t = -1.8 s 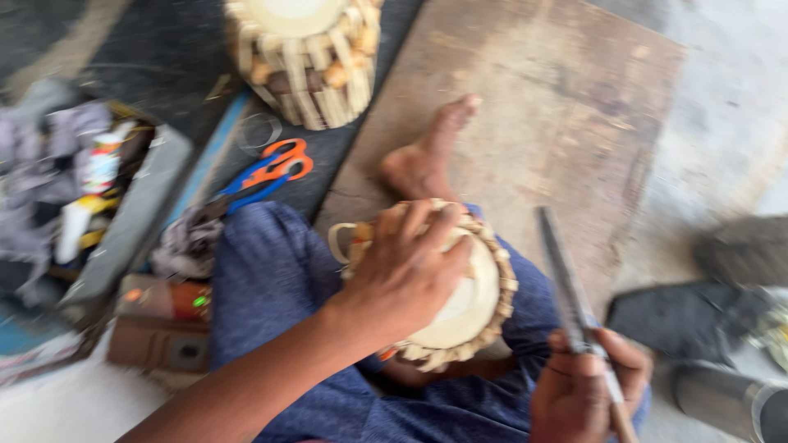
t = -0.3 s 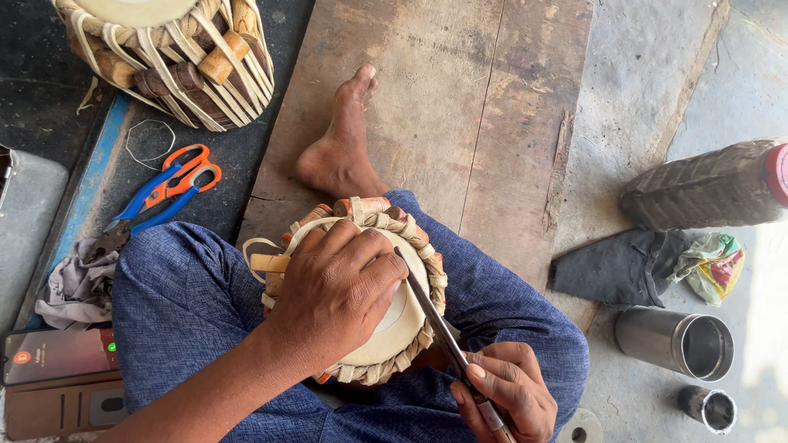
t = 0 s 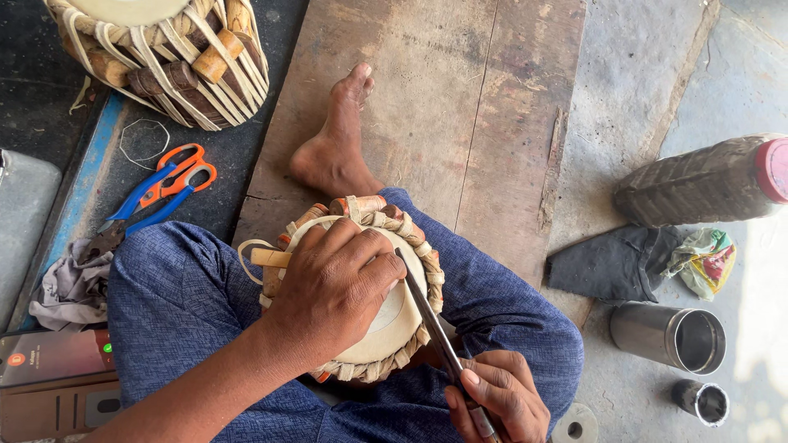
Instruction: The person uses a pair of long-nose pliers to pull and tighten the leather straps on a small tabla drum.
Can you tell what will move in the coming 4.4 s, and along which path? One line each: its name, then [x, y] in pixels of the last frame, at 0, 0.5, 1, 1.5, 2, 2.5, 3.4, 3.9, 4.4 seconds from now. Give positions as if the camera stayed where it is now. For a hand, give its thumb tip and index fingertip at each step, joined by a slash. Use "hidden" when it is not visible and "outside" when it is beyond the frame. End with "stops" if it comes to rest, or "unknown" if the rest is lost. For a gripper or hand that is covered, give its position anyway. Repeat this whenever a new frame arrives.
small tabla drum: [355, 290] [352, 287] [353, 288] [356, 281] [353, 279] [356, 285] [354, 282] [355, 279] [371, 266]
long metal plier-like tool: [447, 351] [435, 358] [422, 368] [473, 336] [484, 334] [453, 343] [440, 353] [427, 368] [477, 359]
flat bamboo strip: [323, 262] [329, 260] [337, 255] [342, 246] [321, 254] [317, 259] [325, 252] [336, 239] [353, 229]
left hand: [391, 278]/[397, 272] [385, 275]/[393, 274] [385, 279]/[396, 276] [388, 289]/[396, 273] [389, 265]/[390, 252] [394, 269]/[392, 261] [389, 269]/[389, 269] [391, 269]/[385, 270] [403, 260]/[400, 246]
right hand: [444, 384]/[467, 369] [434, 392]/[456, 385] [422, 410]/[444, 410] [482, 365]/[491, 333] [475, 365]/[504, 339] [443, 370]/[471, 351] [435, 388]/[458, 372] [423, 403]/[444, 397] [476, 411]/[498, 404]

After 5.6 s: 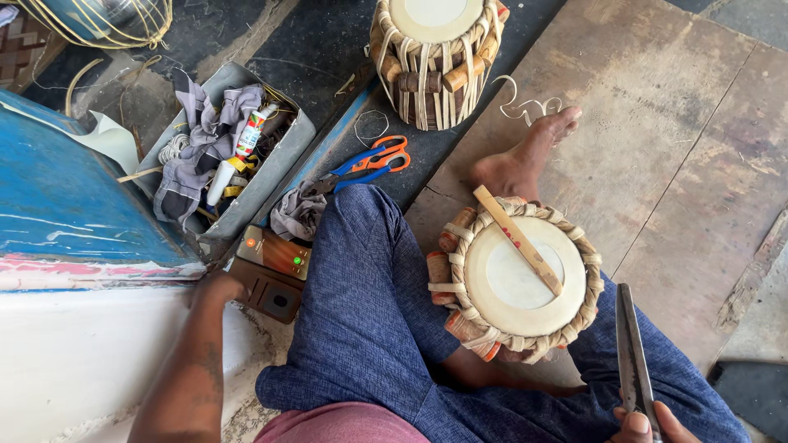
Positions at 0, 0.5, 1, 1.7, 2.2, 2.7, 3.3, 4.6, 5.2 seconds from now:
small tabla drum: [520, 276] [520, 276] [520, 276] [520, 276] [506, 262] [496, 271] [495, 279] [492, 259] [497, 257]
long metal plier-like tool: [635, 363] [640, 363] [646, 369] [657, 383] [610, 280] [615, 278] [616, 279] [597, 311] [586, 310]
flat bamboo strip: [518, 240] [518, 240] [518, 240] [518, 240] [518, 240] [487, 235] [441, 171] [453, 246] [455, 245]
left hand: [248, 292]/[221, 280] [263, 282]/[228, 276] [254, 273]/[233, 269] [293, 173]/[277, 174] [434, 203]/[440, 214] [509, 243]/[518, 224] [440, 169]/[446, 143] [511, 250]/[525, 222] [515, 255]/[528, 225]
right hand: [637, 404]/[652, 410] [646, 412]/[655, 416] [657, 418]/[663, 428] [676, 428]/[681, 428] [619, 292]/[631, 279] [624, 291]/[632, 278] [626, 295]/[631, 282] [588, 350]/[628, 319] [579, 343]/[606, 316]

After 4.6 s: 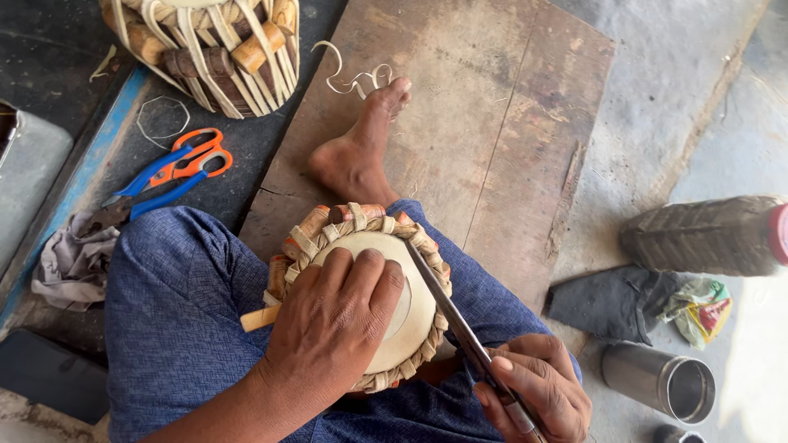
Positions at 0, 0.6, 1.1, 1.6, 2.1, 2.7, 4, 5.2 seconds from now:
small tabla drum: [361, 298] [366, 298] [365, 298] [364, 296] [362, 299] [385, 308] [383, 292] [380, 293]
long metal plier-like tool: [473, 345] [463, 341] [465, 343] [457, 347] [446, 355] [533, 357] [473, 368] [445, 371]
flat bamboo strip: [314, 299] [316, 300] [316, 300] [321, 296] [326, 289] [356, 286] [348, 275] [351, 264]
left hand: [379, 301]/[387, 268] [385, 305]/[390, 270] [387, 304]/[390, 269] [390, 304]/[391, 274] [392, 301]/[388, 285] [375, 297]/[384, 272] [401, 296]/[406, 262] [403, 288]/[410, 269]
right hand: [472, 383]/[502, 354] [462, 375]/[482, 350] [462, 375]/[482, 352] [463, 386]/[482, 370] [452, 400]/[476, 388] [526, 370]/[539, 364] [459, 391]/[487, 371] [442, 411]/[466, 403]

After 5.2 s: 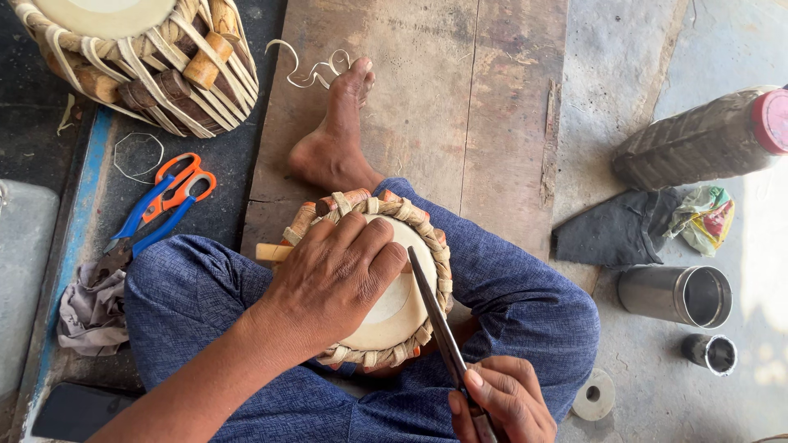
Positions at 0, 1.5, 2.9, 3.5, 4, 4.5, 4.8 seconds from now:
long metal plier-like tool: [448, 345] [483, 313] [461, 328] [455, 338] [446, 348] [450, 353] [473, 272]
flat bamboo strip: [331, 260] [324, 277] [331, 265] [333, 258] [338, 254] [338, 250] [332, 254]
right hand: [453, 383]/[473, 372] [480, 343]/[497, 314] [471, 363]/[490, 349] [463, 375]/[485, 365] [451, 393]/[472, 380] [449, 404]/[474, 392] [482, 287]/[487, 263]

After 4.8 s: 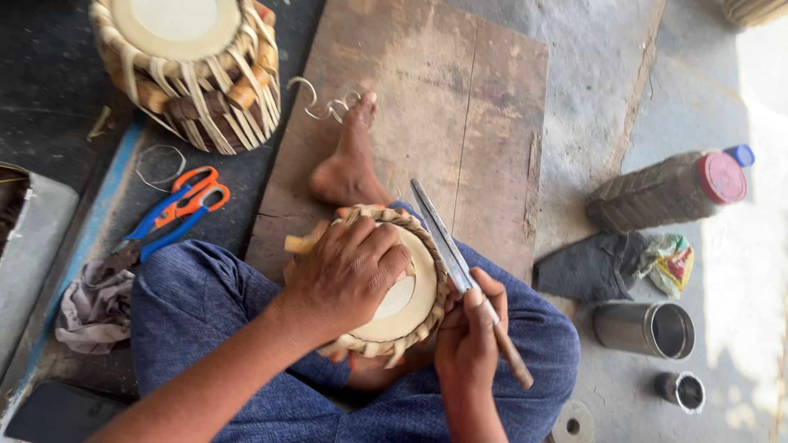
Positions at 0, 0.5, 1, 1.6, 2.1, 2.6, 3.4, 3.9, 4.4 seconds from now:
small tabla drum: [376, 285] [370, 282] [385, 288] [392, 281] [379, 280] [385, 276] [380, 276] stops
long metal plier-like tool: [468, 283] [472, 253] [482, 266] [515, 313] [491, 324] [487, 320] [470, 323] [462, 329] [451, 335]
flat bamboo strip: [348, 257] [341, 266] [359, 267] [366, 264] [347, 269] [368, 263] [352, 257] [354, 253] [358, 249]
left hand: [406, 271]/[399, 255] [391, 265]/[390, 254] [413, 255]/[394, 256] [365, 215]/[364, 195] [412, 291]/[411, 254] [400, 282]/[380, 224] [399, 270]/[391, 256] [396, 271]/[395, 253] [399, 271]/[399, 254]
right hand: [476, 296]/[480, 276] [480, 264]/[483, 246] [491, 280]/[494, 261] [519, 334]/[531, 312] [487, 351]/[507, 327] [484, 348]/[505, 323] [468, 349]/[485, 325] [464, 360]/[480, 337] [454, 368]/[474, 357]

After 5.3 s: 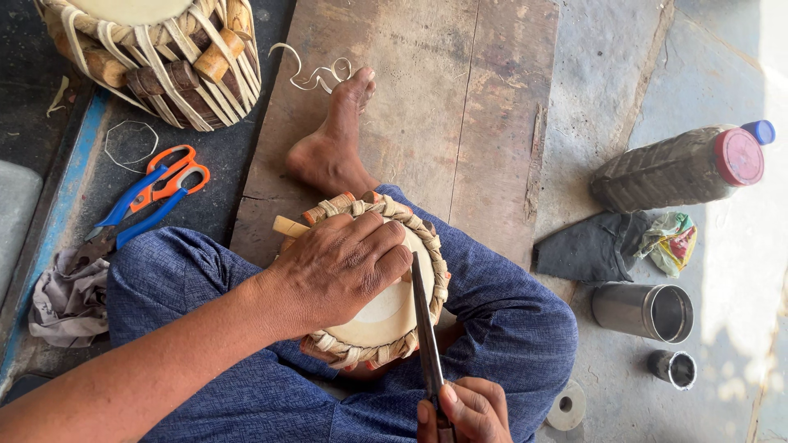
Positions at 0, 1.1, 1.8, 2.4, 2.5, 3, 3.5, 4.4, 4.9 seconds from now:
long metal plier-like tool: [430, 351] [499, 344] [466, 247] [483, 324] [479, 325] [469, 321] [461, 322] [445, 334] [437, 342]
flat bamboo strip: [342, 250] [329, 313] [329, 313] [337, 272] [343, 267] [333, 260] [330, 254] [339, 249] [338, 252]
left hand: [395, 272]/[396, 253] [395, 305]/[396, 295] [394, 359]/[364, 343] [366, 281]/[351, 243] [367, 279]/[356, 246] [383, 269]/[374, 244] [382, 261]/[372, 244] [382, 265]/[384, 241] [386, 266]/[383, 250]
right hand: [426, 394]/[449, 387] [503, 376]/[517, 360] [478, 258]/[473, 238] [473, 344]/[494, 317] [466, 344]/[487, 320] [455, 340]/[471, 318] [457, 339]/[471, 323] [445, 365]/[463, 349] [437, 376]/[456, 370]

